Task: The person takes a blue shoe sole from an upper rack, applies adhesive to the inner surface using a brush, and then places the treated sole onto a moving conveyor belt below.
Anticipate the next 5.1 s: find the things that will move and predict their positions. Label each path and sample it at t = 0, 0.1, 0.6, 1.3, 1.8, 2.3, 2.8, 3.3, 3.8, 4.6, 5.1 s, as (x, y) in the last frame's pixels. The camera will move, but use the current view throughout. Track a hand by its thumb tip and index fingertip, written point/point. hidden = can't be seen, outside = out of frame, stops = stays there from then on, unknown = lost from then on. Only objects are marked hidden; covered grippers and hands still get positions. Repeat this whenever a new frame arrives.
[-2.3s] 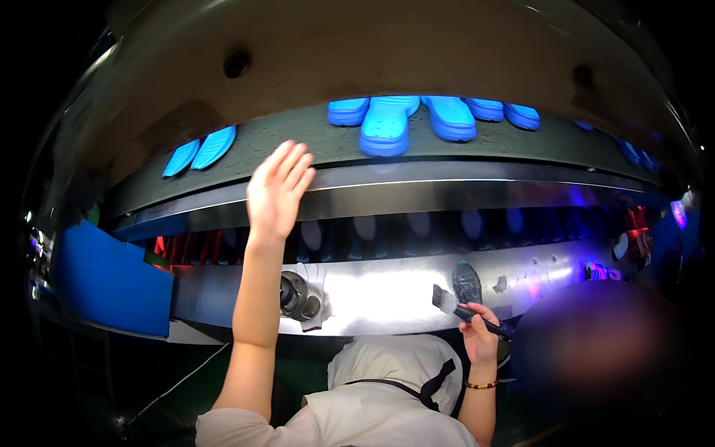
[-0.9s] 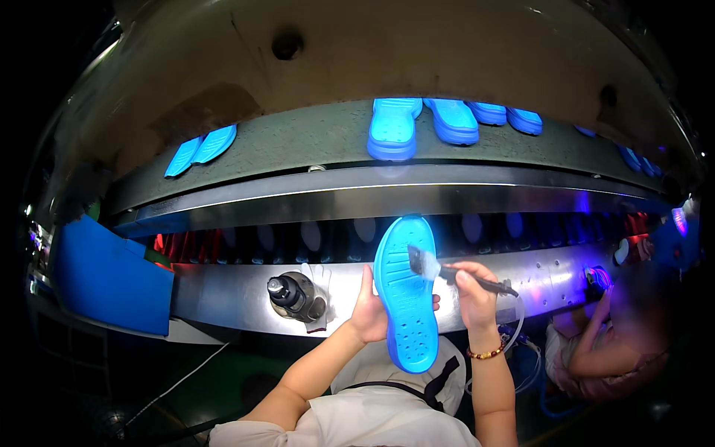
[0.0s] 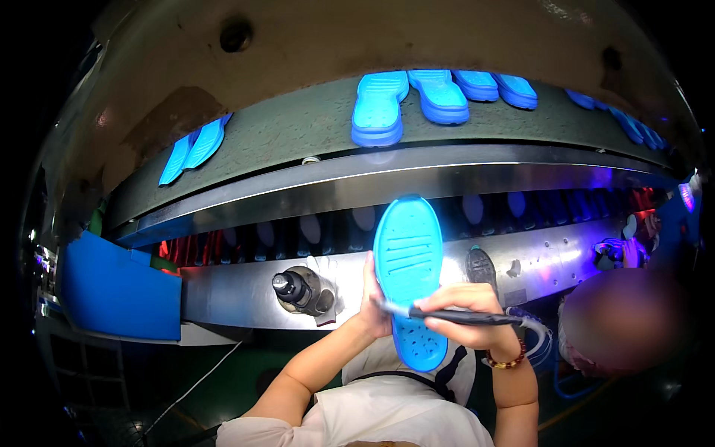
blue shoe sole: (411, 282) (409, 280) (383, 247) (391, 231) (468, 256) (453, 302) (441, 287) (431, 290) (420, 268) (458, 219) (474, 217)
black-handled glue brush: (449, 316) (461, 295) (460, 344) (477, 314) (477, 326) (500, 351) (496, 332) (476, 307) (478, 356) (487, 342) (497, 330)
left hand: (366, 250)/(426, 253) (365, 250)/(425, 255) (325, 241)/(401, 227) (325, 220)/(407, 204) (413, 257)/(448, 258) (429, 291)/(444, 294) (401, 268)/(423, 271) (378, 246)/(444, 250) (354, 231)/(428, 219) (414, 243)/(451, 233) (419, 236)/(453, 228)
right hand: (432, 320)/(426, 306) (452, 304)/(447, 287) (444, 353)/(439, 341) (469, 323)/(467, 310) (461, 335)/(457, 320) (487, 349)/(476, 345) (484, 339)/(482, 325) (462, 311)/(464, 298) (461, 355)/(458, 349) (473, 345)/(475, 332) (484, 335)/(482, 323)

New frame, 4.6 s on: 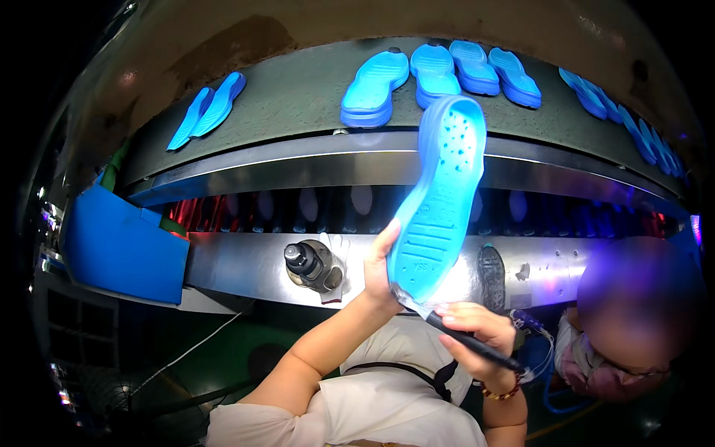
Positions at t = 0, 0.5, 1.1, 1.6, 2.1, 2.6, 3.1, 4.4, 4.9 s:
blue shoe sole: (439, 201) (455, 200) (463, 288) (447, 282) (437, 262) (245, 92) stops
blue shoe sole: (373, 88) (373, 88) (373, 88) (373, 88) (373, 88) (373, 88) (414, 59) (439, 270) (463, 272)
black-handled glue brush: (458, 333) (470, 322) (485, 339) (502, 324) (506, 289) (482, 298) (505, 318) (527, 299) (503, 278)
left hand: (396, 221)/(436, 217) (401, 215)/(438, 212) (454, 262)/(457, 278) (443, 267)/(444, 272) (412, 252)/(432, 258) (246, 104)/(271, 91) (437, 103)/(417, 85) (405, 250)/(438, 266) (403, 236)/(464, 254)
right hand: (444, 334)/(446, 320) (456, 326)/(454, 312) (475, 340)/(462, 332) (490, 332)/(484, 320) (490, 279)/(489, 268) (483, 298)/(477, 289) (509, 315)/(504, 308) (522, 300)/(523, 283) (495, 278)/(490, 264)

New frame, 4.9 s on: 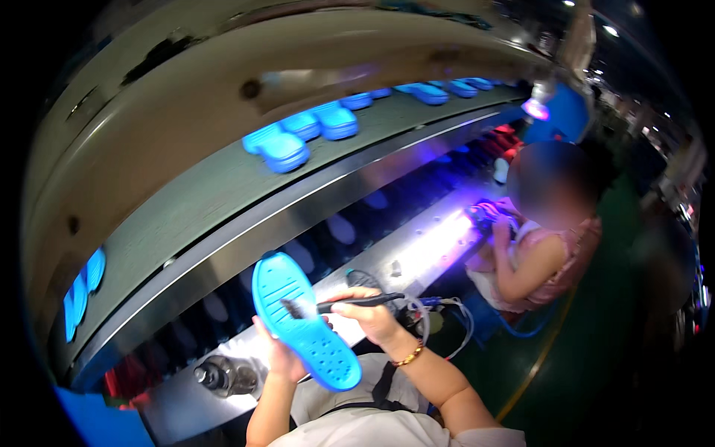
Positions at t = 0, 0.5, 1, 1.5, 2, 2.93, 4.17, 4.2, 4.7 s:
blue shoe sole: (302, 322) (319, 324) (306, 326) (280, 311) (247, 295) (321, 276) (350, 289) (343, 290) (318, 288)
black-handled glue brush: (344, 304) (325, 286) (335, 294) (341, 333) (355, 343) (351, 330) (430, 282) (429, 286) (374, 297)
left hand: (251, 319)/(308, 302) (276, 319)/(323, 302) (260, 318)/(316, 302) (240, 312)/(298, 288) (206, 311)/(257, 271) (281, 297)/(311, 283) (281, 285)/(314, 282) (267, 284)/(306, 282) (260, 285)/(300, 256)
right hand: (336, 308)/(326, 300) (313, 292)/(307, 283) (326, 307)/(317, 296) (338, 346)/(327, 338) (351, 356)/(337, 346) (352, 339)/(339, 332) (431, 294)/(423, 286) (434, 298)/(425, 290) (373, 314)/(366, 309)

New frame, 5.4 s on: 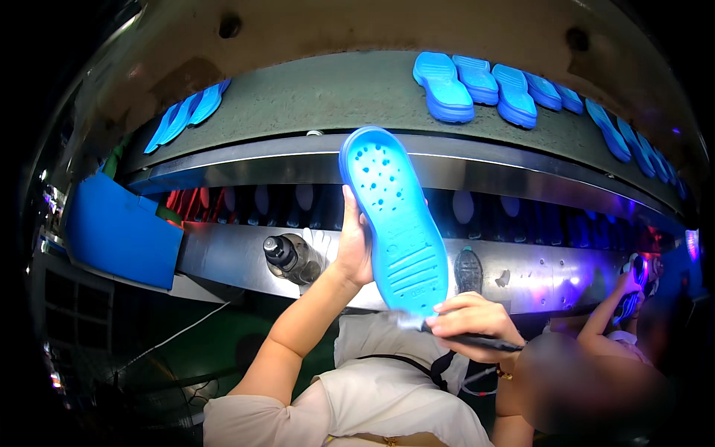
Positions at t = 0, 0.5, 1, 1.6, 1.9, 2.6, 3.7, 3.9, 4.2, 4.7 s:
blue shoe sole: (395, 223) (439, 203) (444, 190) (460, 190) (475, 226) (465, 281) (252, 98) stops
blue shoe sole: (444, 87) (444, 87) (444, 87) (444, 87) (444, 87) (444, 87) (444, 87) (445, 102) (435, 120) (433, 263)
black-handled glue brush: (458, 334) (462, 305) (462, 310) (476, 301) (486, 324) (510, 317) (517, 291) (520, 302) (525, 305) (529, 293)
left hand: (339, 187)/(408, 185) (394, 225)/(433, 221) (390, 214)/(427, 208) (405, 204)/(440, 201) (429, 207)/(455, 220) (456, 263)/(451, 270) (295, 110)/(321, 101) (440, 104)/(428, 84) (449, 148)/(435, 147) (398, 253)/(450, 258)
right hand: (444, 340)/(437, 327) (451, 309)/(452, 293) (447, 309)/(451, 296) (468, 309)/(468, 293) (465, 335)/(463, 315) (501, 324)/(496, 310) (520, 296)/(518, 280) (510, 300)/(514, 284) (519, 303)/(521, 290) (530, 299)/(528, 282)

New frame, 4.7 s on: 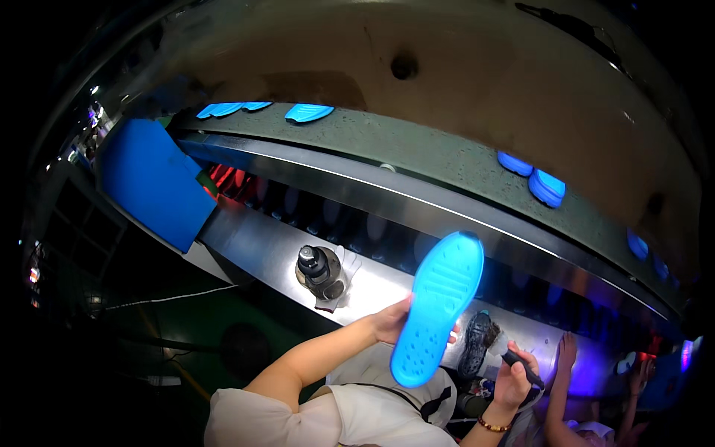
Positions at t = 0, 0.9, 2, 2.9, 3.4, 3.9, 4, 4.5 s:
blue shoe sole: (437, 310) (458, 307) (488, 282) (532, 301) (488, 345) (484, 323) (471, 320) (470, 298)
black-handled glue brush: (516, 362) (463, 383) (486, 367) (493, 367) (494, 393) (493, 371) (490, 387) (464, 367)
left hand: (409, 292)/(454, 310) (417, 265)/(463, 295) (410, 244)/(477, 260) (471, 288)/(492, 296) (472, 322)/(469, 333) (454, 296)/(457, 308) (440, 274)/(442, 295) (432, 251)/(475, 281)
right hand: (515, 368)/(518, 351) (448, 379)/(452, 368) (473, 372)/(479, 360) (480, 373)/(484, 358) (482, 396)/(480, 385) (483, 376)/(485, 365) (479, 392)/(482, 380) (454, 362)/(460, 354)

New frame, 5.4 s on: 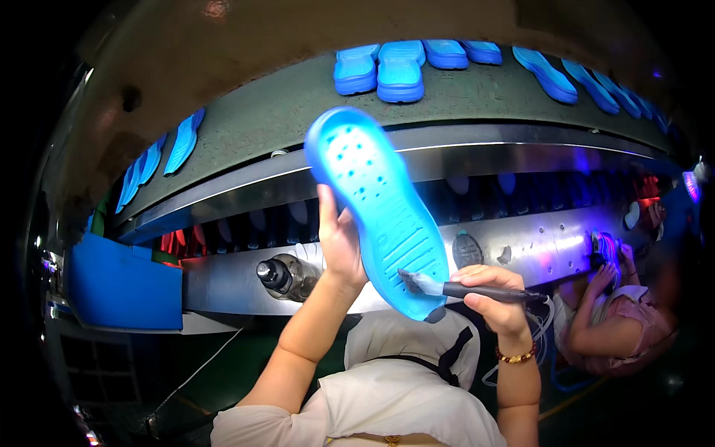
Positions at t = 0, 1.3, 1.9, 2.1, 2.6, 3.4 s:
blue shoe sole: (380, 215) (441, 192) (443, 267) (437, 268) (446, 251) (217, 136)
black-handled glue brush: (469, 291) (464, 330) (487, 300) (495, 306) (477, 270) (492, 273)
left hand: (311, 188)/(382, 173) (383, 197)/(421, 197) (426, 243)/(443, 258) (421, 246)/(430, 255) (408, 237)/(434, 240) (216, 151)/(242, 128)
right hand: (464, 299)/(462, 284) (445, 343)/(442, 329) (476, 306)/(466, 296) (488, 310)/(477, 301) (471, 275)/(462, 264) (501, 275)/(492, 263)

